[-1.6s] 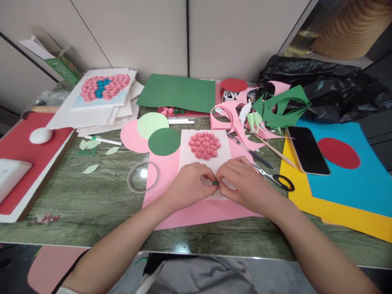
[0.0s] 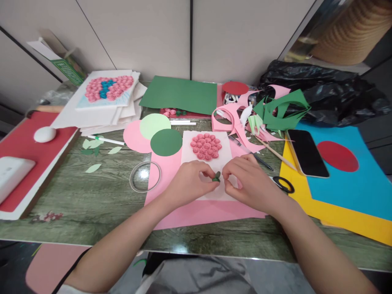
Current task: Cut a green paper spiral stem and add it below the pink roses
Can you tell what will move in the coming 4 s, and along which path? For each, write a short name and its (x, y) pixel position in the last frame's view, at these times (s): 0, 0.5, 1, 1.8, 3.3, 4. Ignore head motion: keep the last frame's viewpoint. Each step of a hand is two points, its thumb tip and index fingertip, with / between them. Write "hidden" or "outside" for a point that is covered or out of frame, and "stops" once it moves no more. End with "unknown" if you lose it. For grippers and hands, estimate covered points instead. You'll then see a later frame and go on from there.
small dark green paper piece: (217, 177) (218, 178) (218, 169) stops
left hand: (218, 183)/(216, 183) (220, 185)/(215, 184) (224, 178)/(215, 179) (227, 182)/(218, 177) (221, 176)/(220, 177) (221, 177)/(219, 178)
right hand: (229, 179)/(228, 183) (267, 141)/(267, 140) (260, 143)/(255, 139) (227, 178)/(227, 183) (229, 173)/(229, 178) (228, 175)/(231, 182)

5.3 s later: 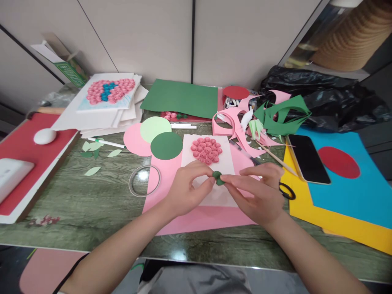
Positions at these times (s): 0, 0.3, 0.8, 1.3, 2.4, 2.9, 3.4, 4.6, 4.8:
right hand: (227, 178)/(226, 179) (228, 177)/(225, 178) (224, 177)/(220, 175) (223, 178)/(225, 170) (221, 177)/(224, 163) (224, 178)/(228, 161) (225, 179)/(234, 159) (223, 177)/(227, 156) (222, 178)/(221, 159)

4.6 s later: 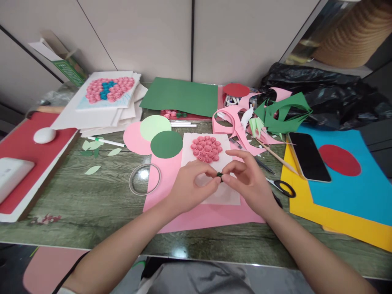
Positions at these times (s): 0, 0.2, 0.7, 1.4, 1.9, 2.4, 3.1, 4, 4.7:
small dark green paper piece: (219, 176) (218, 176) (221, 179) (208, 165) (198, 159) (211, 164) (214, 166) (215, 167) (210, 159)
pointed wooden stick: (277, 157) (277, 157) (277, 157) (263, 138) (277, 140) (276, 194) (267, 210) (258, 224) (245, 209)
left hand: (218, 179)/(217, 181) (215, 174)/(216, 181) (218, 180)/(217, 185) (207, 164)/(203, 168) (197, 158)/(195, 162) (213, 166)/(210, 169) (215, 171)/(212, 171) (213, 172)/(214, 172) (209, 165)/(215, 162)
right hand: (223, 175)/(227, 154) (222, 176)/(221, 158) (221, 181)/(218, 161) (261, 149)/(259, 146) (279, 154)/(282, 154) (239, 181)/(244, 179) (235, 188)/(234, 188) (231, 191)/(230, 192) (229, 186)/(219, 183)

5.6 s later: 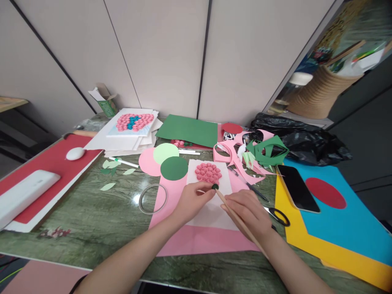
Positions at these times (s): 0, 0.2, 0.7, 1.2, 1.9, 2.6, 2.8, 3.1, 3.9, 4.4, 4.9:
small dark green paper piece: (216, 187) (213, 185) (212, 186) (215, 191) (219, 193) stops
pointed wooden stick: (243, 225) (239, 221) (232, 226) (243, 204) (239, 201) (239, 202) (239, 201) (239, 199) (237, 202) (240, 202) (239, 198)
left hand: (215, 190)/(218, 191) (212, 190)/(215, 183) (213, 190)/(213, 182) (215, 193)/(216, 186) (223, 198)/(221, 190) (223, 198)/(217, 191) (218, 191)/(217, 190) (218, 192)/(217, 190) (221, 198)/(218, 190) (223, 198)/(218, 190) (219, 194)/(217, 189)
right hand: (226, 207)/(223, 206) (229, 207)/(221, 205) (224, 209)/(218, 209) (231, 198)/(227, 188) (220, 196)/(223, 191) (220, 194)/(221, 190) (219, 195)/(222, 191) (220, 195)/(224, 191) (221, 195)/(222, 190) (222, 195)/(224, 191) (220, 195)/(225, 188)

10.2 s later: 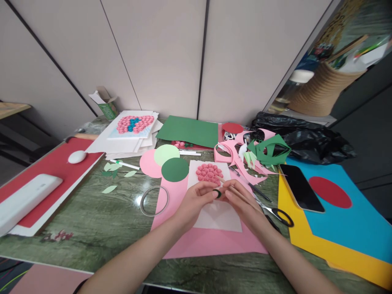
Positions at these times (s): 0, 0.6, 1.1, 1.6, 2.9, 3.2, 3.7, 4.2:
pointed wooden stick: (244, 201) (242, 200) (244, 201) (244, 202) (242, 201) (239, 201) (233, 206) (235, 201)
left hand: (219, 193)/(217, 187) (215, 191)/(206, 189) (217, 192)/(215, 188) (220, 196)/(220, 189) (221, 196)/(218, 190) stops
right hand: (227, 191)/(226, 189) (224, 193)/(225, 189) (227, 191)/(226, 187) (222, 197)/(228, 191) stops

